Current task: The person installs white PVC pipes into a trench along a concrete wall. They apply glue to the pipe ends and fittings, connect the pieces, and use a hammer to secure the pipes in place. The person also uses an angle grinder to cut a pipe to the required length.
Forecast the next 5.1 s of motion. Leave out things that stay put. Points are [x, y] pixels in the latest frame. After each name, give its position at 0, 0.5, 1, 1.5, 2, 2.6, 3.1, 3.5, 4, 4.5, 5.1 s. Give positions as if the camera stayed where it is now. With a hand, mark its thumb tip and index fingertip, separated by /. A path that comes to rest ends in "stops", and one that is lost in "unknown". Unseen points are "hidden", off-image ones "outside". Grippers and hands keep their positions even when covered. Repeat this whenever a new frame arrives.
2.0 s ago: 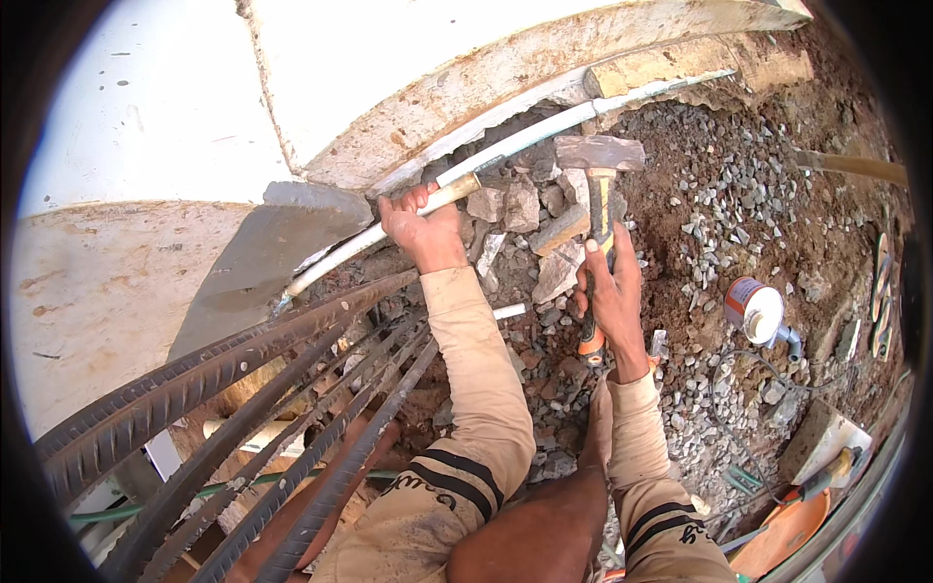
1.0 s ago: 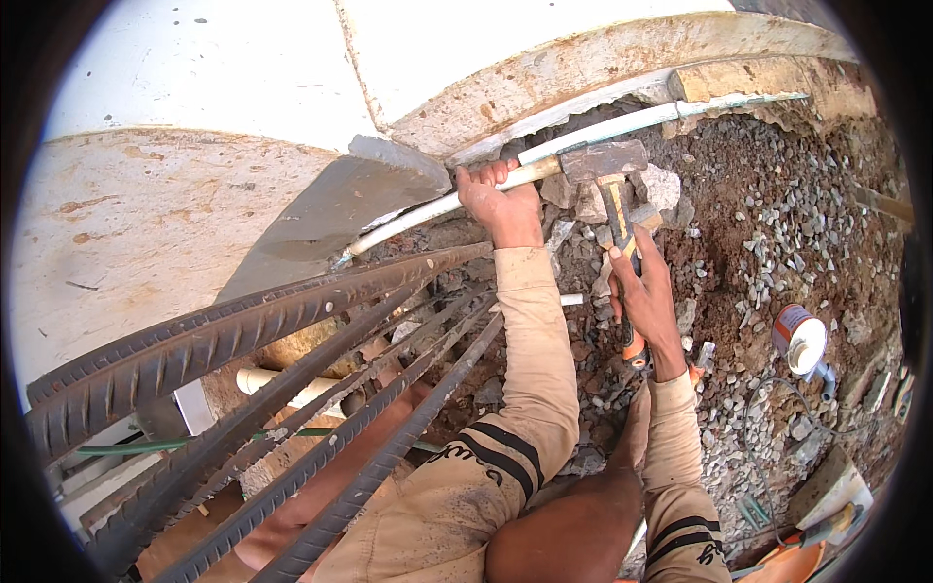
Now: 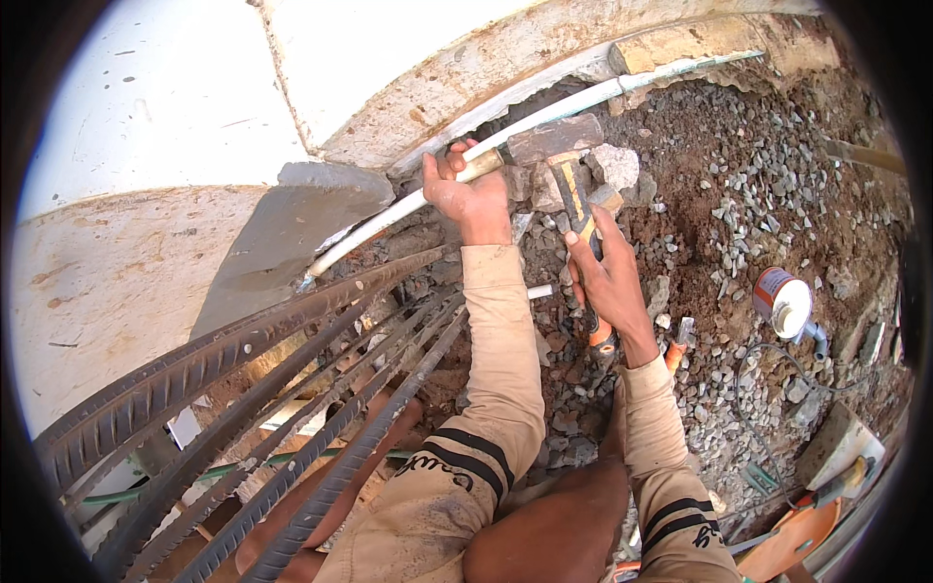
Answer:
sledge hammer with orange-black handle: [574, 204] [591, 234] [716, 405] [700, 434] [682, 463] stops
right hand: [571, 231]/[574, 215] [583, 267]/[586, 247] [696, 423]/[712, 406] [601, 172]/[574, 114] [584, 160]/[547, 118] stops

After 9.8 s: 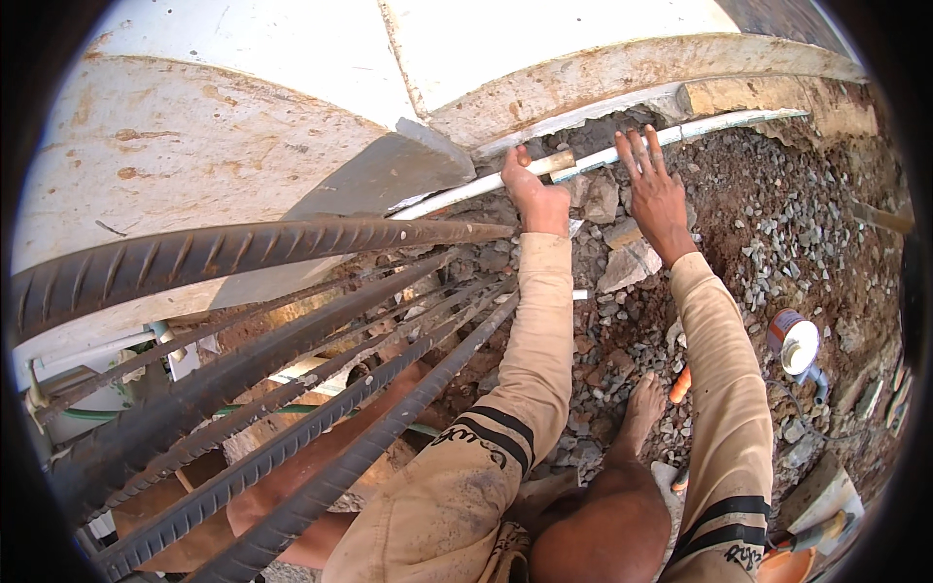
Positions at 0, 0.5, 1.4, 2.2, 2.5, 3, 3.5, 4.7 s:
short white PVC pipe with brown socket end: [474, 188] [470, 190] [468, 189] [465, 191] [466, 190] [466, 191] [469, 190] [451, 179]
long narrow concrete strip: [741, 95] [741, 95] [741, 95] [741, 95] [741, 95] [741, 95] [744, 99] [826, 220]
left hand: [504, 148]/[517, 149] [501, 148]/[514, 150] [495, 150]/[508, 153] [496, 154]/[506, 158] [498, 153]/[511, 158] [497, 150]/[512, 163] [498, 151]/[515, 163] [471, 138]/[484, 149]
right hand: [645, 181]/[620, 133] [642, 179]/[615, 131] [636, 180]/[613, 130] [632, 182]/[612, 131] [636, 181]/[614, 129] [635, 185]/[617, 129] [678, 96]/[732, 101] [819, 290]/[811, 250]

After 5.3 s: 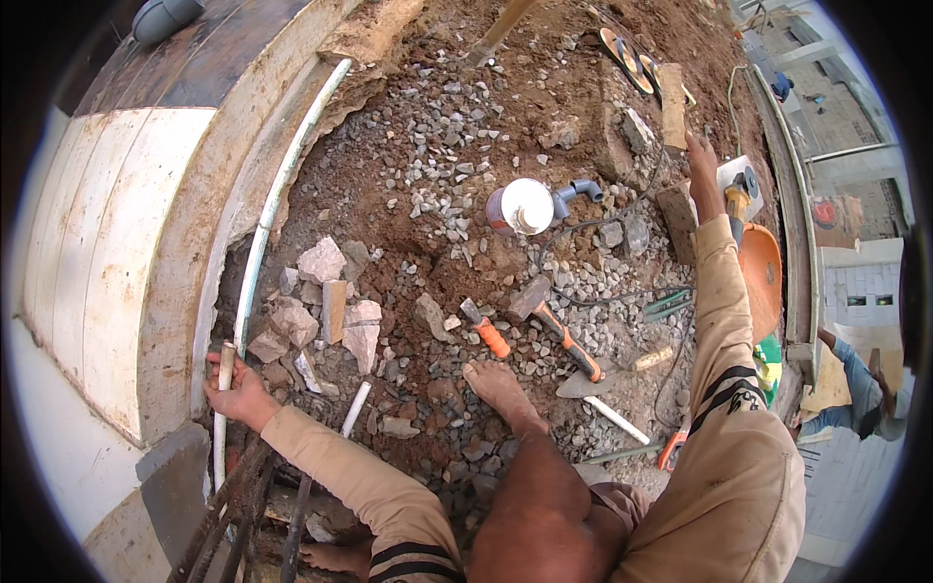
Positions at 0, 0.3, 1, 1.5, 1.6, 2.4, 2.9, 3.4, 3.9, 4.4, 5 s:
short white PVC pipe with brown socket end: [220, 423] [217, 437] [216, 440] [216, 444] [216, 444] [219, 435] [216, 441] stops
long narrow concrete strip: [672, 105] [649, 142] stops
left hand: [203, 377]/[213, 379] [200, 390]/[213, 390] [202, 388]/[213, 388] [206, 386]/[216, 385] [206, 385]/[217, 384] [208, 381]/[216, 378] [204, 386]/[214, 387] [202, 389]/[212, 387] [204, 384]/[212, 380] [204, 384]/[214, 382] [235, 386]/[231, 379]
right hand: [690, 133]/[694, 134] [432, 235]/[416, 208] [253, 349]/[241, 324] [253, 338]/[240, 317] [254, 339]/[241, 317] [252, 341]/[236, 317] [246, 346]/[235, 320] [244, 349]/[232, 319] [246, 354]/[235, 317] stops

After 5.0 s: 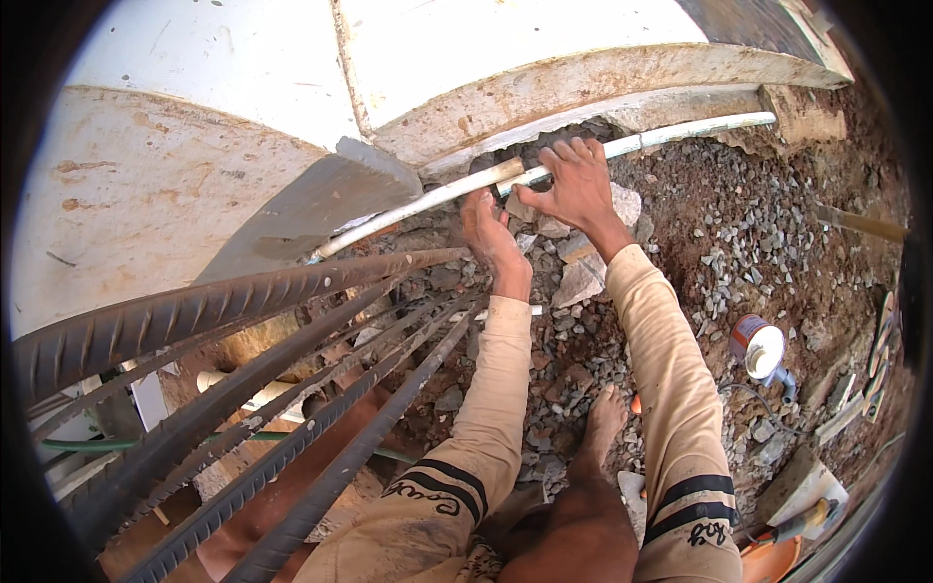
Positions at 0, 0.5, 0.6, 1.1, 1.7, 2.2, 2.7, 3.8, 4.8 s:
long white PVC pipe with coupling: [627, 144] [630, 144] [630, 145] [647, 156] [641, 138] [677, 136] [714, 156] [699, 125] [707, 128]
wedge-shaped concrete fragment: [787, 114] [787, 114] [787, 114] [787, 114] [787, 114] [787, 114] [787, 114] [784, 172] [757, 197]
left hand: [483, 195]/[480, 186] [507, 193]/[502, 195] [509, 195]/[504, 197] [520, 213]/[512, 216] [474, 181]/[466, 185] [456, 154]/[456, 155] [465, 187]/[465, 194] [474, 199]/[472, 212] [474, 218]/[471, 228]
right hand: [519, 191]/[548, 162] [522, 193]/[550, 162] [522, 195]/[551, 164] [535, 217]/[562, 177] [645, 539]/[670, 514] [607, 512]/[621, 494] [689, 407]/[697, 393] [809, 129]/[831, 142] [840, 104]/[841, 101]

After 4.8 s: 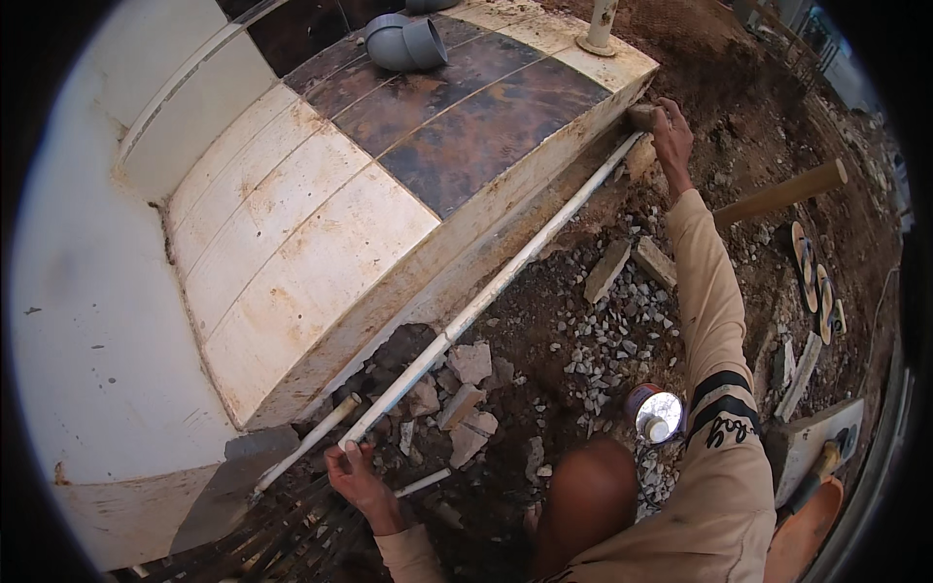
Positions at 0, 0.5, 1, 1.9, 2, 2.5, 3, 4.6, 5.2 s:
long white PVC pipe with coupling: [458, 325] [454, 316] [448, 316] [458, 308] [441, 303] [447, 294] stops
wedge-shaped concrete fragment: [606, 270] [608, 271] [608, 248] [568, 218] [554, 206] [584, 218] stops
yellow and black angle grinder: [821, 468] [821, 468] [821, 468] [821, 468] [821, 468] [821, 468] [831, 452] hidden hidden
left hand: [344, 442]/[346, 448] [344, 416]/[346, 420] [328, 426]/[328, 432] [345, 430]/[342, 426] [337, 434]/[327, 426] [367, 465]/[343, 443] outside outside unknown
right hand: [653, 110]/[655, 102] [610, 276]/[613, 258] [589, 273]/[598, 249] [570, 211]/[582, 207] [569, 205]/[585, 198] [702, 424]/[728, 375] [819, 447]/[817, 451] unknown

